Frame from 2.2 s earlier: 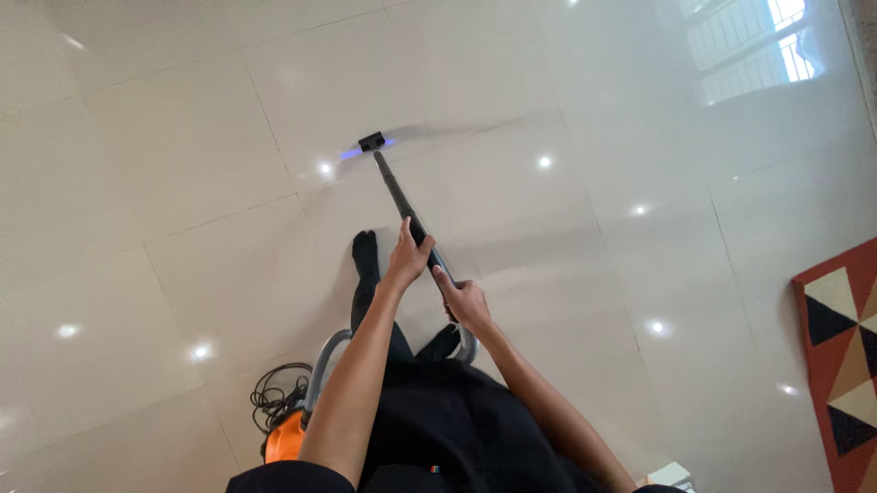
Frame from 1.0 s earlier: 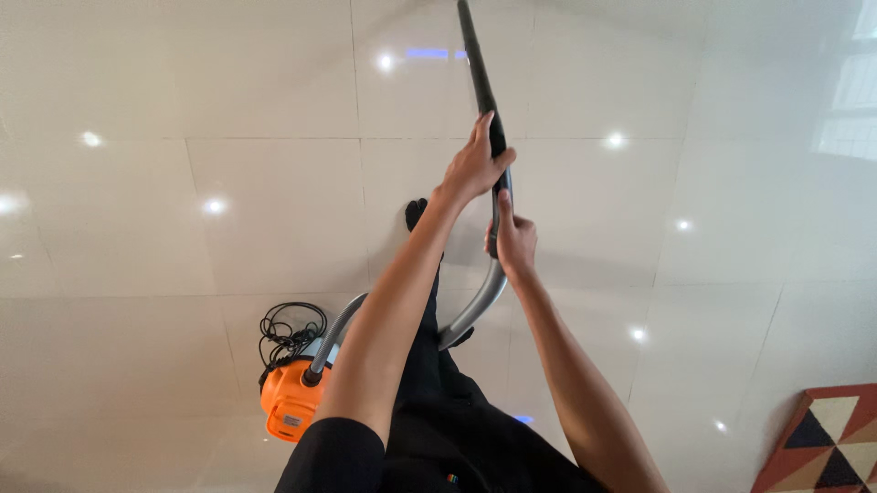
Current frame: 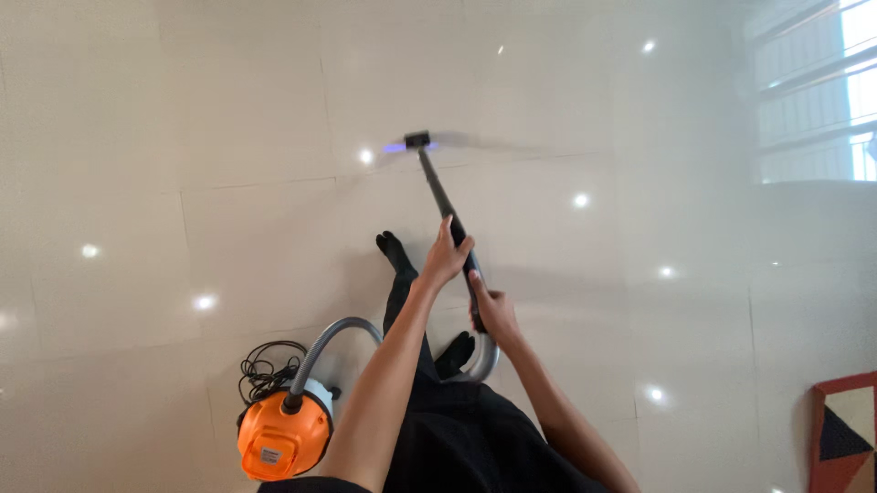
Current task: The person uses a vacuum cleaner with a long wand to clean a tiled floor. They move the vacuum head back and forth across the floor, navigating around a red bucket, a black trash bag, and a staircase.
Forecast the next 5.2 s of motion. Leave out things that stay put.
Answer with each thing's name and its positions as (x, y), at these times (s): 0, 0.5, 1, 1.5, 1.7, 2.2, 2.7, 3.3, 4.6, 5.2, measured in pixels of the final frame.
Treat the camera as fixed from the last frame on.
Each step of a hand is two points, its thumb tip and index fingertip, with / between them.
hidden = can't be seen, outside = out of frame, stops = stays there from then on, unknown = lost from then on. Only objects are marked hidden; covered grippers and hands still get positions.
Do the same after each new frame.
black vacuum wand with floor head: (445, 208) (463, 256) (446, 137) (436, 22) (446, 48) (482, 210) (498, 267) (484, 149) (518, 121) (547, 260)
gray ribbed vacuum hose: (343, 323) (354, 351) (344, 277) (449, 183) (458, 210) (376, 324) (380, 360) (386, 281) (409, 257) (425, 365)
left hand: (471, 238)/(445, 216) (487, 286)/(460, 258) (471, 181)/(446, 156) (457, 66)/(434, 48) (466, 92)/(444, 72) (500, 244)/(475, 220) (514, 292)/(487, 266) (501, 195)/(481, 170) (534, 154)/(512, 135) (558, 288)/(535, 262)
right hand: (475, 272)/(472, 310) (490, 328)/(485, 364) (472, 206)/(466, 245) (456, 80)/(452, 120) (466, 111)/(460, 150) (511, 278)/(505, 315) (526, 337)/(516, 373) (507, 221)/(506, 261) (547, 176)/(537, 218) (581, 329)/(570, 368)

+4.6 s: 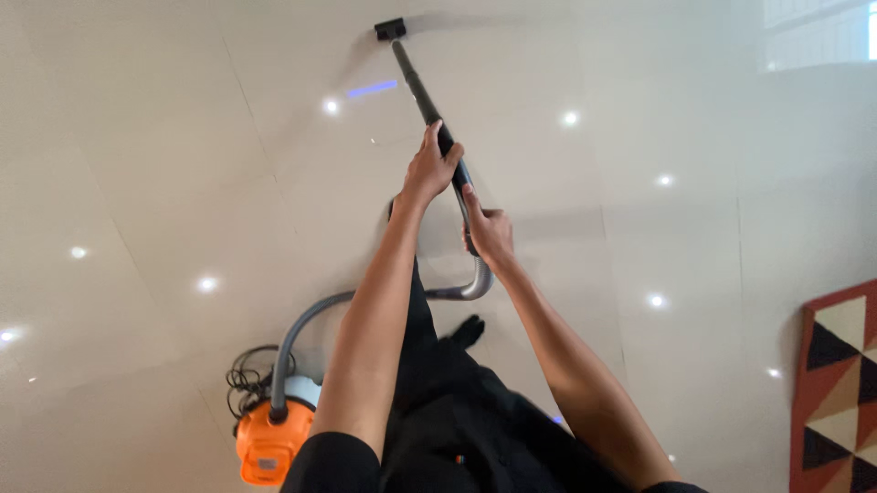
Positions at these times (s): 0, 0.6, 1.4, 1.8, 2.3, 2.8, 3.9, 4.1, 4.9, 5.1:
black vacuum wand with floor head: (430, 115) (487, 271) (417, 41) outside (446, 155) (484, 310) (416, 157) (415, 176) (446, 302) (436, 266)
gray ribbed vacuum hose: (329, 301) (369, 402) (437, 236) (436, 198) (349, 313) (378, 420) (324, 336) (327, 339) (366, 406) (362, 381)
left hand: (460, 148)/(434, 123) (507, 291)/(481, 262) (451, 87)/(424, 59) (433, 39)/(409, 16) (471, 192)/(446, 162) (505, 329)/(480, 297) (439, 190)/(413, 165) (440, 203)/(414, 178) (473, 319)/(447, 292) (465, 285)/(449, 260)
right hand: (468, 187)/(466, 234) (525, 349)/(519, 383) (452, 117)/(450, 169) (438, 62)/(437, 119) (481, 232)/(478, 273) (519, 386)/(516, 416) (448, 234)/(451, 274) (451, 250)/(451, 291) (488, 382)/(482, 413) (481, 354)/(473, 389)

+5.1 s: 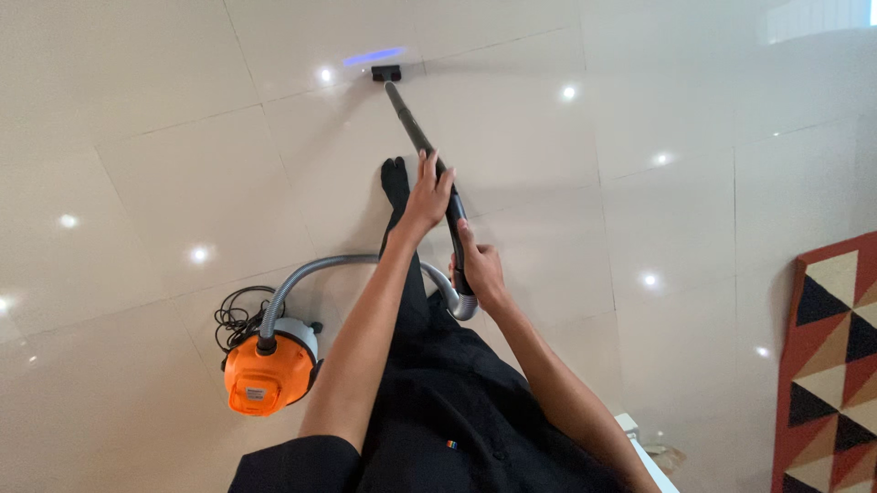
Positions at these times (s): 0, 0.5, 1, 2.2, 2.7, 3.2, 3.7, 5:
black vacuum wand with floor head: (419, 141) (389, 47) (399, 122) (365, 62) outside outside outside outside
gray ribbed vacuum hose: (343, 259) (306, 202) (334, 236) (279, 242) (234, 246) (236, 217) (231, 114) (228, 105)
left hand: (450, 170)/(435, 151) (409, 77)/(401, 64) (420, 143)/(411, 128) (394, 124)/(398, 131) (328, 66)/(352, 85) outside/(297, 1) outside outside
right hand: (463, 222)/(455, 265) (426, 117)/(425, 163) (441, 185)/(442, 231) (399, 100)/(410, 159) (326, 15)/(333, 73) outside outside outside

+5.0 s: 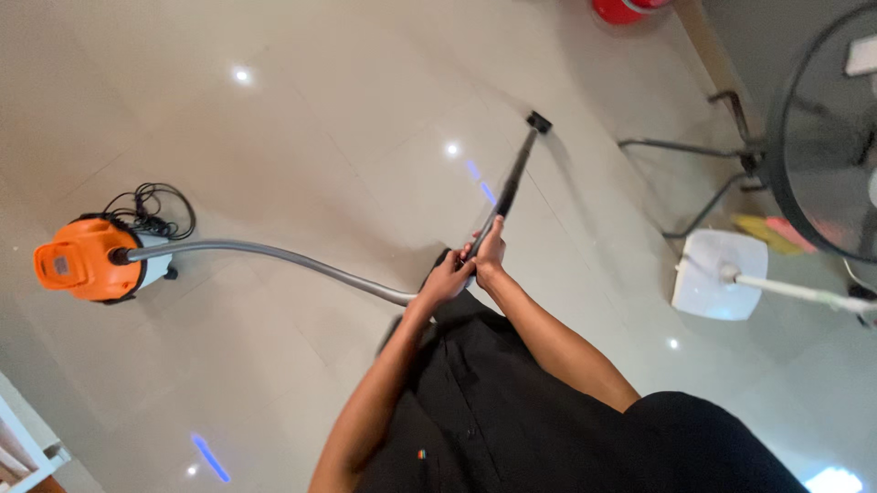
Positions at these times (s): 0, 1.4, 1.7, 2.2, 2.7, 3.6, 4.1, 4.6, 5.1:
black vacuum wand with floor head: (510, 189) outside outside outside outside (561, 30) (620, 84) (659, 70) outside
orange vacuum canister: (96, 259) (96, 259) (96, 259) (96, 259) (96, 259) (96, 259) (142, 252) (201, 244) (280, 232)
gray ribbed vacuum hose: (281, 253) (358, 111) (382, 53) (369, 70) (367, 95) (372, 152) (484, 223) (522, 205) (484, 175)
left hand: (475, 261)/(462, 254) (579, 75)/(556, 79) (603, 1)/(577, 15) (569, 37)/(545, 60) (598, 39)/(573, 56) (593, 93)/(573, 112) (682, 149)/(657, 163) (734, 100)/(696, 123) (592, 119)/(573, 149)
right hand: (502, 215)/(478, 235) (589, 31)/(597, 35) outside (564, 15)/(572, 18) (592, 11)/(595, 15) (542, 60)/(546, 60) (605, 108)/(607, 110) (623, 73)/(630, 85) outside

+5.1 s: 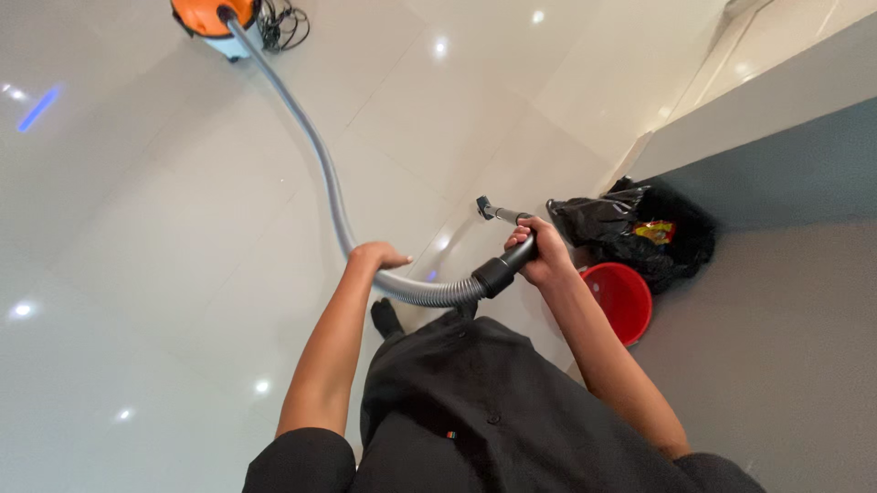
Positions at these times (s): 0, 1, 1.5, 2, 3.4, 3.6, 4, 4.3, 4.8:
black vacuum wand with floor head: (522, 223) (469, 244) (491, 257) (485, 273) (418, 330) (422, 328) (441, 315) (430, 316) (446, 309)
orange vacuum canister: (217, 16) (285, 195) (268, 176) stops
gray ribbed vacuum hose: (330, 178) (339, 333) (360, 327) (352, 308) (309, 318) (304, 322) (307, 325) (317, 308) (302, 315)
left hand: (413, 257)/(392, 260) (415, 336)/(412, 354) (469, 303)/(483, 307) (478, 344)/(459, 334) (395, 403)/(385, 383) (396, 398)/(387, 381) (415, 380)/(408, 368) (405, 377)/(394, 375) (426, 367)/(416, 363)
right hand: (522, 221)/(525, 225) (474, 253)/(476, 253) (483, 258)/(488, 262) (473, 273)/(488, 258) (411, 330)/(422, 314) (413, 325)/(424, 307) (431, 309)/(450, 291) (428, 307)/(437, 298) (453, 302)/(459, 289)

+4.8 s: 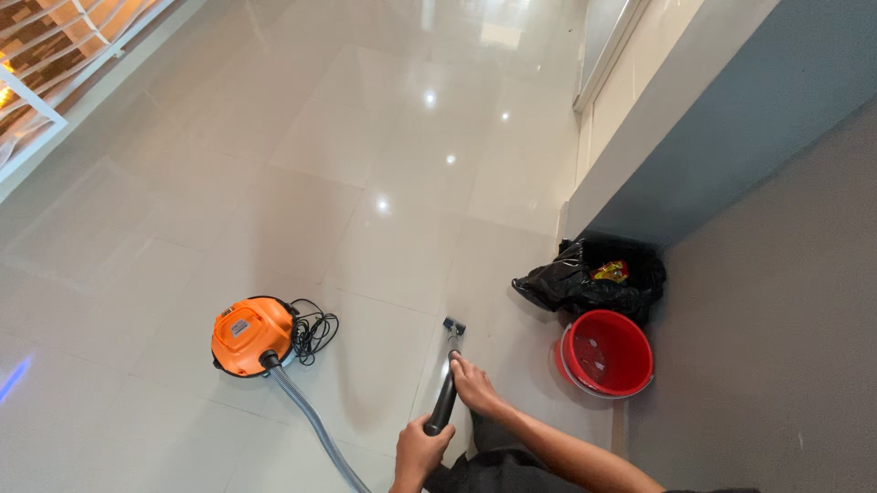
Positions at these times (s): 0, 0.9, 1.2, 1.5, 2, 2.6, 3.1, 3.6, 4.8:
black vacuum wand with floor head: (451, 370) (430, 356) (407, 289) (354, 243) (314, 337) (413, 365) (427, 317) (445, 258) (444, 330)
gray ribbed vacuum hose: (317, 425) (325, 422) (333, 399) (362, 358) (300, 325) (358, 362) (384, 320) (404, 288) (410, 337)
left hand: (450, 427)/(441, 430) (435, 413)/(424, 414) (436, 349)/(429, 355) (430, 285)/(420, 291) (362, 347)/(372, 341) (421, 351)/(426, 348) (420, 317)/(433, 330) (445, 254)/(450, 285) (436, 308)/(434, 331)
right hand: (455, 363)/(457, 353) (419, 369)/(437, 342) (402, 314)/(409, 290) (374, 270)/(356, 236) (392, 281)/(389, 273) (442, 287)/(448, 278) (454, 244)/(448, 251) (476, 201)/(462, 209) (458, 268)/(465, 248)

